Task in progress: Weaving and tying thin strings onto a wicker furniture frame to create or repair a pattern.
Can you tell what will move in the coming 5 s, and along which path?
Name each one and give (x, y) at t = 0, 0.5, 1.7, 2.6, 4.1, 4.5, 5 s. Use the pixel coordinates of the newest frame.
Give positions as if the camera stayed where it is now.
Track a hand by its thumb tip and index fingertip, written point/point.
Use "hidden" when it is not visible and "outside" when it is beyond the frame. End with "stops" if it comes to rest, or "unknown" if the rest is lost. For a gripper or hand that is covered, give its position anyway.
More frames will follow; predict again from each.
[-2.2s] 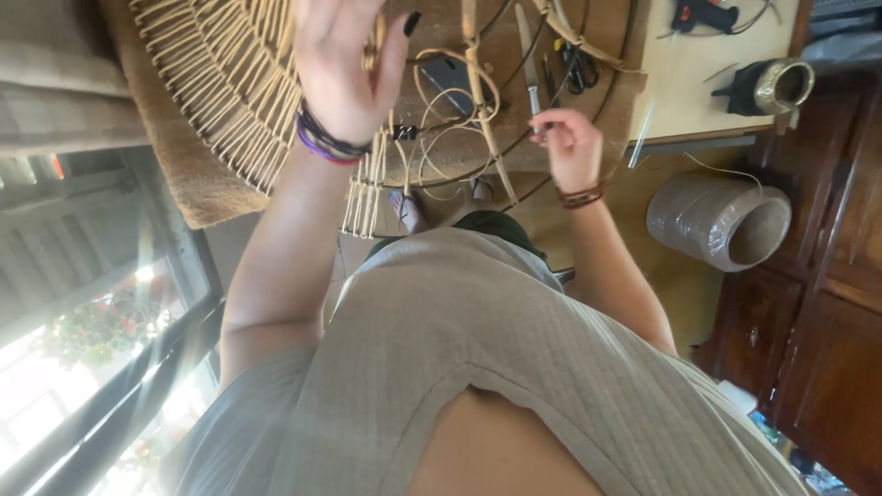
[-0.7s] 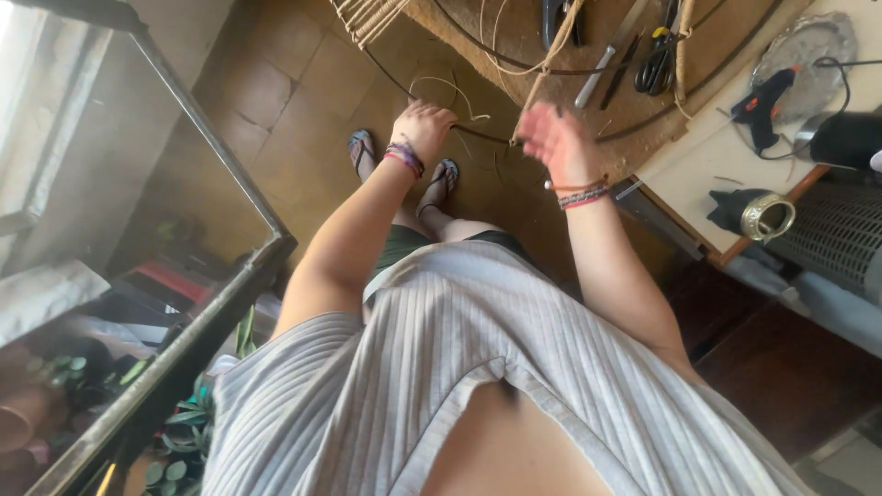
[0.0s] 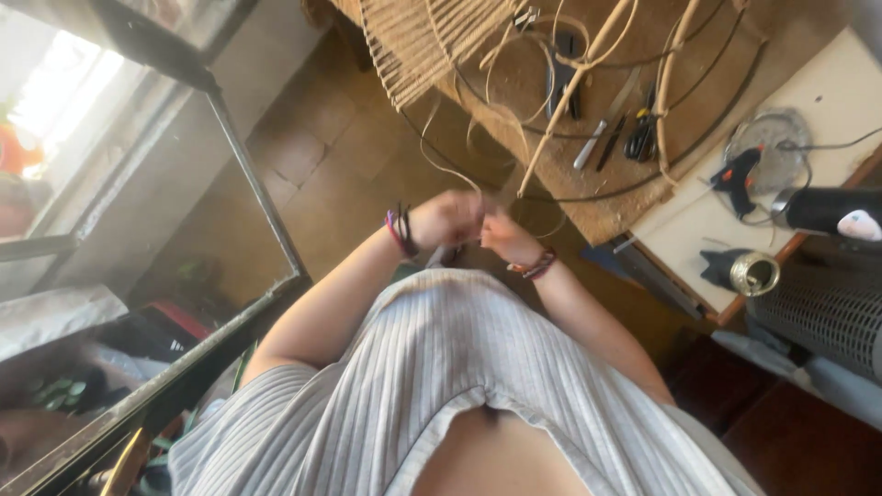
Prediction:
long thin tan weaving string: (466, 179) (435, 172) (475, 192) (488, 187) (450, 130) (436, 159) (484, 133)
left hand: (465, 210)/(491, 213) (468, 209)/(466, 235) (418, 197)/(418, 195) (508, 110)/(529, 109) (444, 158)/(458, 167) (469, 137)/(497, 140) (490, 99)/(513, 123)
right hand: (490, 226)/(468, 219) (492, 222)/(474, 205) (547, 178)/(536, 175) (499, 209)/(488, 209) (460, 164)/(457, 153) (436, 167)/(446, 139) (462, 191)/(448, 176)

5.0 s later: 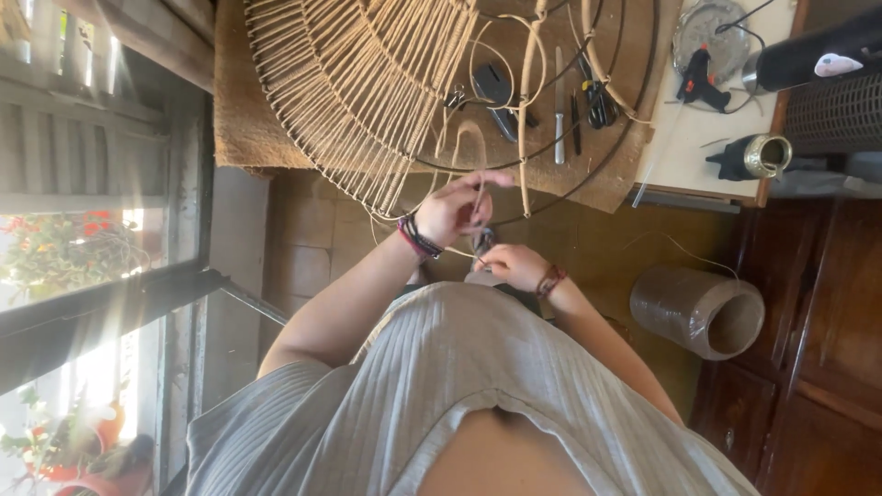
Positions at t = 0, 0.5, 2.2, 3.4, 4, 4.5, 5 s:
long thin tan weaving string: (477, 200) (484, 237) (482, 235) (473, 224) (465, 187) (483, 205) (507, 172)
left hand: (476, 188)/(504, 191) (503, 110)/(498, 104) (471, 220)/(496, 208) (459, 225)/(460, 216) (465, 216)/(487, 197) (474, 208)/(475, 217) (527, 134)/(525, 121)
right hand: (490, 261)/(472, 255) (524, 231)/(508, 236) (497, 254)/(482, 261) (517, 203)/(504, 208) (517, 202)/(502, 194) (516, 208)/(497, 206) (505, 186)/(495, 183)

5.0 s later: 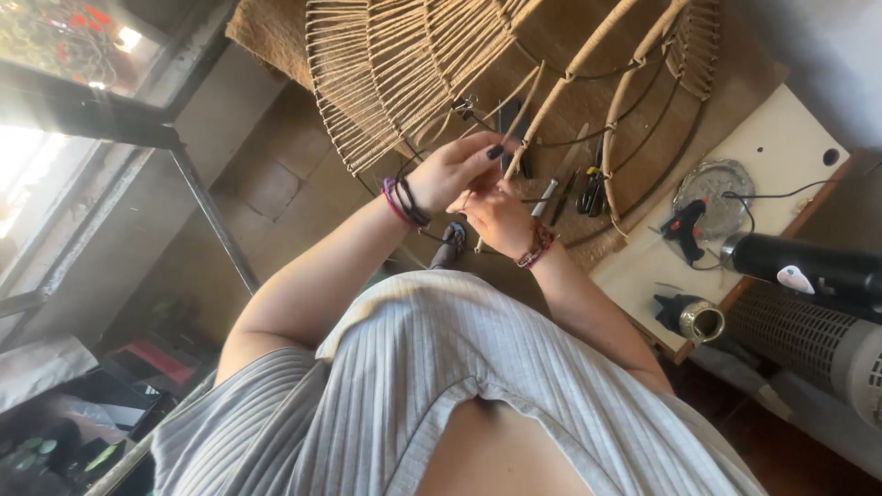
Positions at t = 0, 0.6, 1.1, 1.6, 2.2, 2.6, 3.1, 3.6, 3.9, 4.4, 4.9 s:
long thin tan weaving string: (475, 193) (433, 179) (446, 193) (452, 177) (450, 217) (450, 246) (456, 192) (453, 210) (454, 169) (513, 125) (507, 221)
left hand: (502, 164)/(510, 154) (428, 242)/(421, 250) (404, 224)/(412, 221) (442, 209)/(469, 198) (399, 222)/(403, 225) (433, 231)/(447, 230) (436, 216)/(456, 206) (450, 214)/(475, 219) (465, 163)/(463, 156) (461, 210)/(480, 208) (420, 230)/(427, 224)
right hand: (472, 207)/(464, 199) (517, 188)/(489, 179) (492, 226)/(477, 216) (456, 255)/(449, 253) (521, 195)/(499, 184) (513, 202)/(496, 203) (467, 238)/(457, 239) (464, 241)/(448, 231) (504, 195)/(486, 186) (530, 170)/(497, 164) (581, 172)/(569, 160)

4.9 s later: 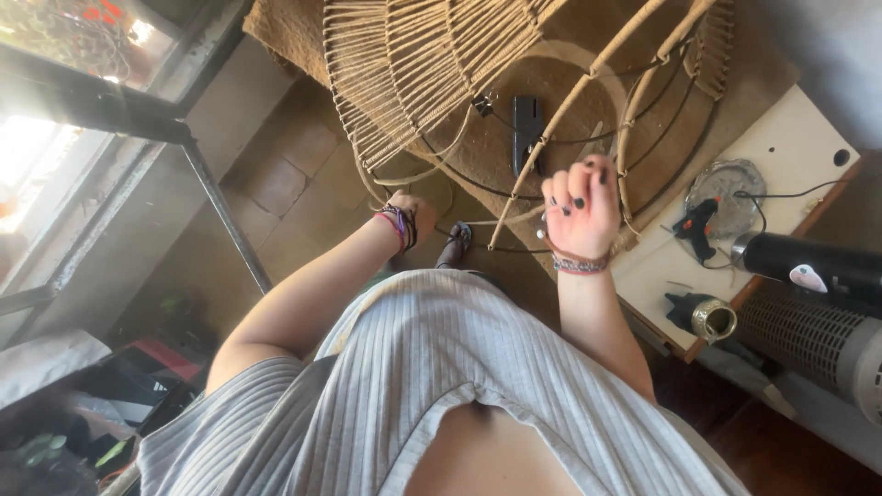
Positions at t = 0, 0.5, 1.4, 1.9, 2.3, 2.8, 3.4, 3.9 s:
long thin tan weaving string: (517, 219) (490, 175) (453, 180) (443, 214) (432, 175) (457, 206) (440, 216) (427, 210)
left hand: (428, 227)/(435, 221) (480, 203)/(482, 218) (443, 199)/(445, 213) (442, 215)/(440, 229) (452, 198)/(452, 221) (390, 225)/(401, 225) (440, 204)/(458, 188) (429, 188)/(450, 178)
right hand: (594, 170)/(583, 158) (514, 201)/(500, 196) (472, 225)/(449, 218) (501, 189)/(478, 178) (455, 221)/(447, 210) (525, 178)/(513, 163) (476, 237)/(454, 231) (436, 243)/(424, 235)

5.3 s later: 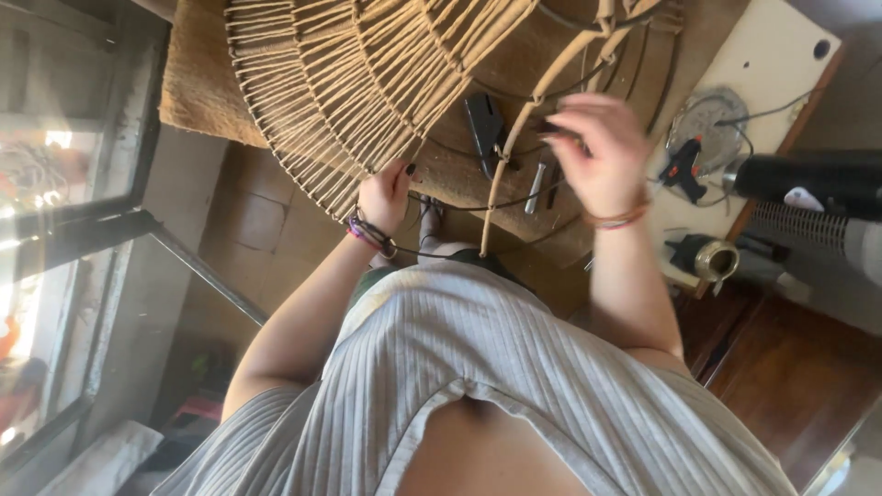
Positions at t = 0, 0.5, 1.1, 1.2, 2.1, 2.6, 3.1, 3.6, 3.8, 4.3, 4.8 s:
long thin tan weaving string: (411, 172) (390, 197) (392, 214) (393, 217) (415, 247) (458, 293) (388, 269) (386, 257) (399, 258) (403, 266) (406, 258)
small black binder clip: (546, 124) (570, 85) (585, 87) (585, 87) (585, 87) (585, 87) (585, 87) hidden hidden hidden hidden
left hand: (403, 170)/(412, 178) (380, 190)/(394, 194) (384, 185)/(388, 181) (385, 184)/(389, 180) (406, 217)/(414, 207) (381, 204)/(389, 208) (368, 243)/(357, 265) (380, 249)/(375, 263) (362, 258)/(355, 258) (356, 261)/(347, 261) (353, 260)/(348, 260)
right hand: (544, 123)/(550, 114) (581, 86)/(579, 67) (488, 187)/(477, 182) (460, 195)/(445, 187) (441, 180)/(441, 181) (535, 291)/(525, 285) (411, 260)/(407, 266) (389, 277)/(384, 280) (435, 216)/(424, 218) (451, 218)/(435, 217) (446, 216)/(432, 215)

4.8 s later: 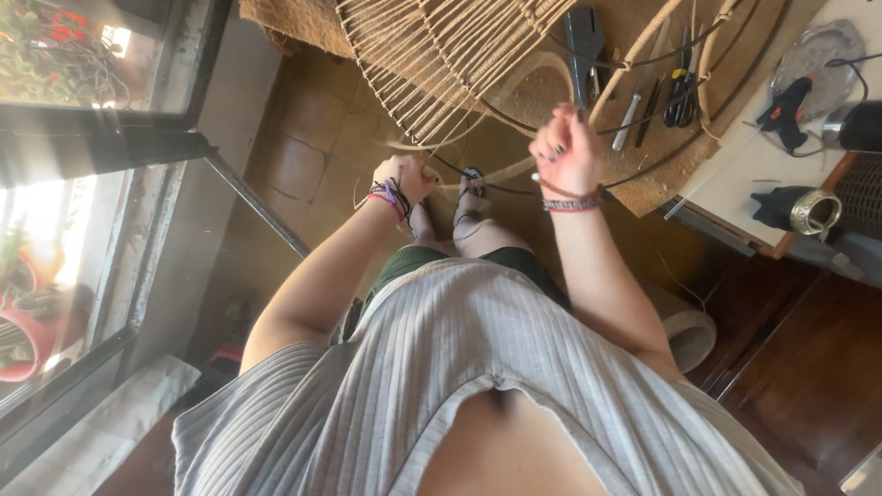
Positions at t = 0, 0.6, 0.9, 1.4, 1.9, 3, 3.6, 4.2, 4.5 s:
long thin tan weaving string: (496, 176) (470, 192) (481, 172) (472, 190) (456, 163) (435, 214) (429, 198) (468, 156) (513, 235)
left hand: (431, 181)/(425, 183) (442, 174)/(436, 181) (453, 174)/(431, 183) (454, 181)/(437, 188) (453, 177)/(444, 186) (431, 157)/(433, 156) (433, 156)/(435, 157) (421, 175)/(436, 176) (428, 184)/(430, 190)
right hand: (557, 121)/(542, 120) (493, 179)/(482, 178) (525, 139)/(512, 129) (496, 156)/(489, 146) (496, 155)/(487, 149) (483, 244)/(469, 233) (455, 154)/(445, 154) (465, 178)/(458, 181) (527, 192)/(511, 190)

